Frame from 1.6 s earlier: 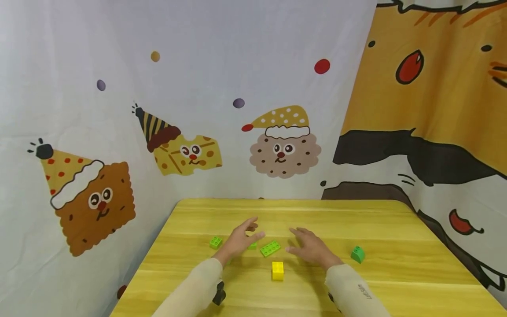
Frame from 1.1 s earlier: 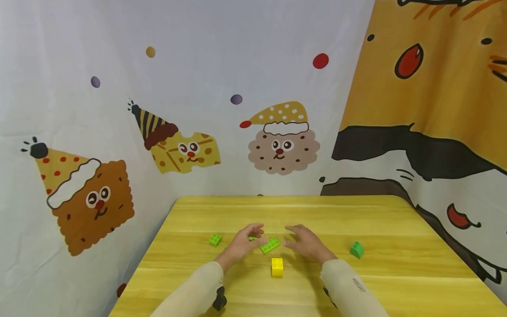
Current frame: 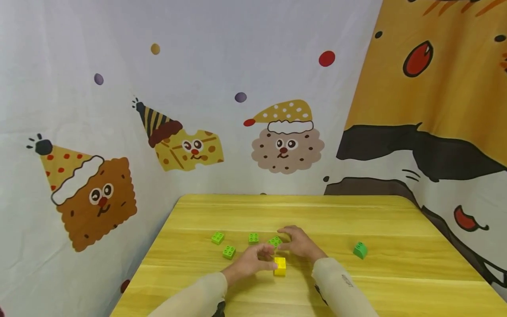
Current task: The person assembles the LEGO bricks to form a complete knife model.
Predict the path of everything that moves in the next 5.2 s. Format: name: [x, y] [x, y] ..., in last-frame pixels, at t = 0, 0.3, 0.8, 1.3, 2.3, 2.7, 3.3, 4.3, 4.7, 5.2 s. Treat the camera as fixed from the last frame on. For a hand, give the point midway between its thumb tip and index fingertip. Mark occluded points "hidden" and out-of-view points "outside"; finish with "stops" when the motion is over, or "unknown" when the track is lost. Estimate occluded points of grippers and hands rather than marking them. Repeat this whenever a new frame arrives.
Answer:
long lime green plate: [275, 242] [275, 242] [273, 243] [274, 244] [282, 237] [284, 241] [282, 253] [280, 258] [280, 258] [284, 251]
right hand: [279, 240] [277, 242] [278, 244] [280, 246] [290, 238] [290, 243] [288, 256] [285, 262] [285, 262] [290, 253]

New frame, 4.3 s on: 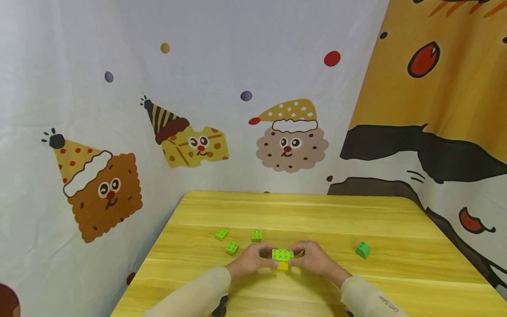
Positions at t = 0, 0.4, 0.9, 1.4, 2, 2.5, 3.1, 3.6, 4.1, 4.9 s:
left hand: [281, 259] [278, 258] [281, 250] [282, 250] [275, 239] [245, 218] [218, 222] [219, 233] [219, 234] [221, 237]
right hand: [287, 260] [288, 259] [292, 250] stops

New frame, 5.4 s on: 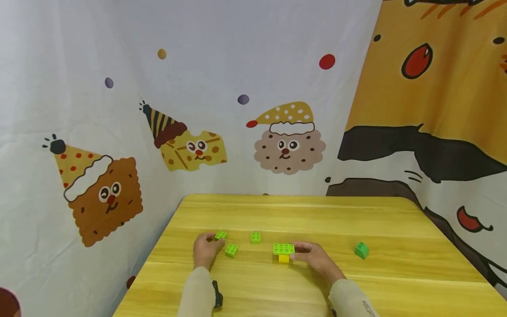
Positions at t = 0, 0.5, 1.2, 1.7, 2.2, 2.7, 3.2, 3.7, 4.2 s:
small lime green square brick: [220, 235] [219, 234] [218, 229] [225, 222] [237, 218] [250, 219] [260, 223] [270, 227] [279, 235]
left hand: [220, 240] [219, 238] [217, 231] [224, 224] [237, 220] [249, 221] [261, 224] [270, 229] [279, 236]

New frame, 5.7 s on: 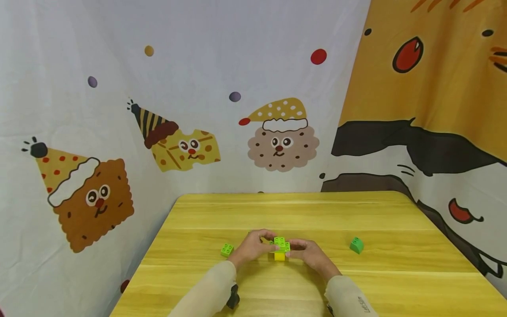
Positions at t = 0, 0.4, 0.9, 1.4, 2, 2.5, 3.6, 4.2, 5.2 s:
left hand: [280, 244] [281, 244] [282, 245] [281, 246] [279, 243] [272, 235] [241, 231] [225, 239] [228, 251]

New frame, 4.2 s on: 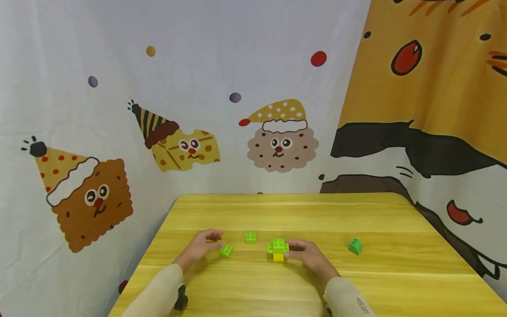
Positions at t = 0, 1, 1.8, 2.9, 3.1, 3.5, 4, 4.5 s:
small lime green square brick: [226, 251] [227, 251] [228, 248] [242, 227] [247, 226] [253, 225] [260, 225] [268, 227]
left hand: [224, 239] [227, 252] [227, 248] [244, 229] [248, 228] [254, 226] [261, 227] [269, 228]

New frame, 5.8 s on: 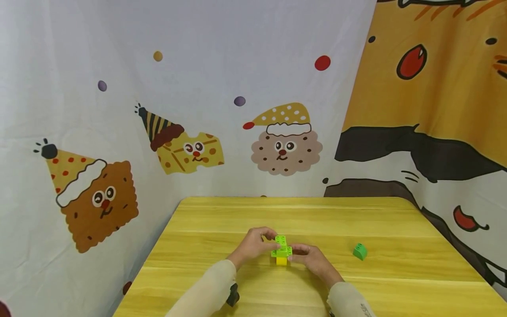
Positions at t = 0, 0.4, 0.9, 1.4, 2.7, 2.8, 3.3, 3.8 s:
left hand: [281, 243] [283, 244] [283, 244] [284, 245] [284, 246] [284, 245] [282, 244] [273, 233]

